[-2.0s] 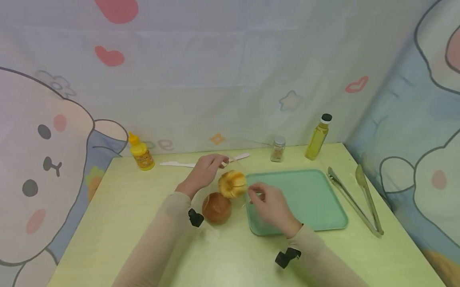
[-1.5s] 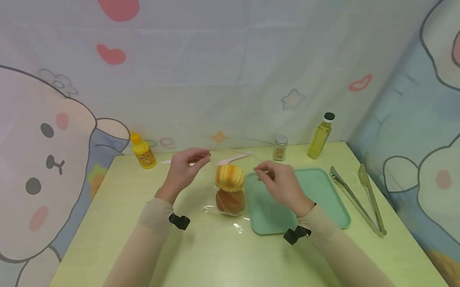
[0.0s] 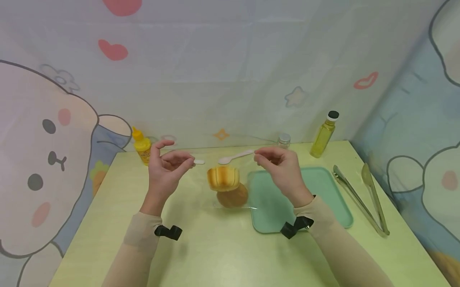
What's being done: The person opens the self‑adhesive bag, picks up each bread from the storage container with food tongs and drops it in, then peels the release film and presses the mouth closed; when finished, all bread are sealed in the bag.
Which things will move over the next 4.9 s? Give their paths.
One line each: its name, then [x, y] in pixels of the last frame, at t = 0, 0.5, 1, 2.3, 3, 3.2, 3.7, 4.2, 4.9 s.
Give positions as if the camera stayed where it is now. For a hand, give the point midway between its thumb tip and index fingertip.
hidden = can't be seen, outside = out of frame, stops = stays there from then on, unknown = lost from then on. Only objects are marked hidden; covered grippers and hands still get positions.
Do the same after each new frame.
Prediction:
clear plastic bag with two bread rolls: [226, 183] [225, 189] [232, 192] [236, 195] stops
left hand: [185, 152] [188, 152] [228, 175] [248, 157] [243, 155] [243, 156] [243, 156] [237, 159] [240, 153]
right hand: [252, 153] [247, 158] [248, 156] [244, 158] stops

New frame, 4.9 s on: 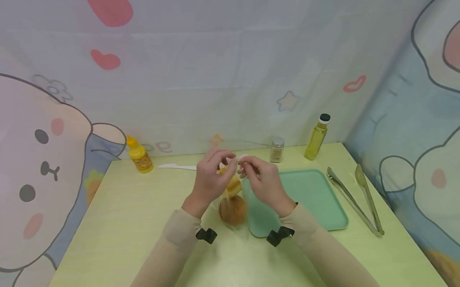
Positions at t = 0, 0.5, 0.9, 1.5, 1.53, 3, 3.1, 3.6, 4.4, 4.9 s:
thin release film strip: hidden hidden hidden hidden hidden [201, 153] [198, 152] [170, 148] [141, 159] [161, 196]
left hand: [233, 157] [240, 161] [240, 160] [233, 158] [231, 156] [183, 153] [178, 151] [149, 149] [122, 158] [146, 176]
right hand: [238, 162] [237, 163] [236, 163] [233, 163] [233, 163] [248, 157] [250, 157] [252, 155] [250, 156] [248, 157]

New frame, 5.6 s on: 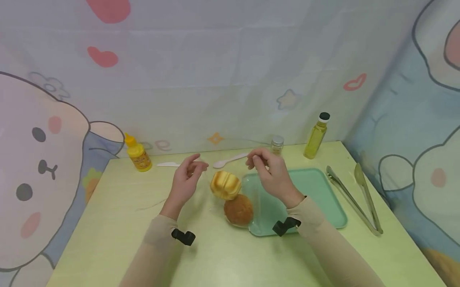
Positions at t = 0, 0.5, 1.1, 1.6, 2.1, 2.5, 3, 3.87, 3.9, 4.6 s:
clear plastic bag with two bread rolls: [233, 195] [225, 192] [224, 193] [224, 195] [224, 195] [222, 198] [222, 192] [224, 190] [224, 190] [224, 195]
left hand: [203, 159] [198, 164] [197, 164] [195, 168] [194, 167] [192, 171] [190, 171] [203, 170] [204, 169] [211, 174]
right hand: [248, 157] [253, 153] [248, 160] [249, 159] [248, 159] [251, 166] [257, 167] [248, 162] [248, 162] [218, 175]

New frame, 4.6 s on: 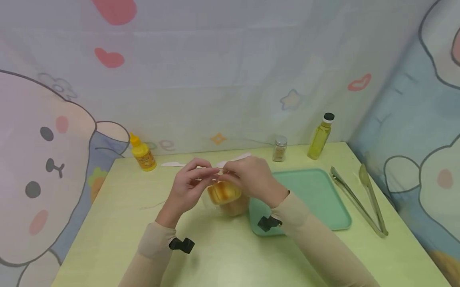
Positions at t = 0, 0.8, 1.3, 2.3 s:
clear plastic bag with two bread rolls: [227, 195] [224, 195] [224, 195] [223, 213]
left hand: [215, 173] [202, 168] [196, 165] [203, 175]
right hand: [222, 175] [245, 167] [248, 161] [238, 177]

